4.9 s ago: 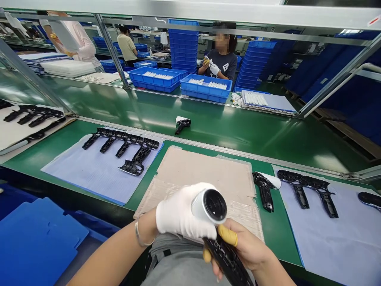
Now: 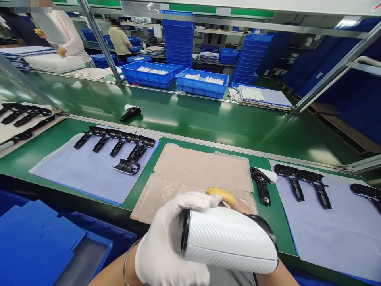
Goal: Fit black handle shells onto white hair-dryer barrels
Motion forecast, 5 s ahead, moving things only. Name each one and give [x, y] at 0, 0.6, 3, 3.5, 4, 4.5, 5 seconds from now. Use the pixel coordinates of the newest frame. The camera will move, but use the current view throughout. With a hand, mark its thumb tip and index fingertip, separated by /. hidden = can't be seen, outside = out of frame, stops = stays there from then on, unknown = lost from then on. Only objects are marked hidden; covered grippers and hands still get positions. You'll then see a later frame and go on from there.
white hair-dryer barrel with black handle shell: [229, 237] [232, 241] [223, 221] [224, 225] [216, 219] [219, 216] [219, 214]
left hand: outside/[202, 208] outside/[210, 212] [215, 266]/[202, 198] outside/[207, 206] [210, 259]/[198, 196] [213, 260]/[200, 192] [211, 260]/[198, 191]
right hand: [216, 207]/[208, 195] [218, 202]/[216, 189] unknown

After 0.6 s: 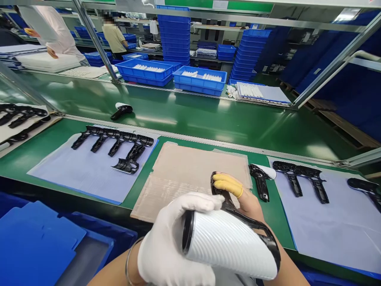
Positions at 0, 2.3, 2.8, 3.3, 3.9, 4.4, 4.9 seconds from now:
white hair-dryer barrel with black handle shell: [231, 237] [222, 217] [223, 221] [215, 215] [219, 213] [218, 211] [211, 210]
left hand: outside/[209, 208] [214, 262]/[201, 195] [219, 281]/[205, 203] [209, 254]/[197, 193] [212, 256]/[199, 189] [210, 256]/[197, 188] [206, 234]/[189, 180]

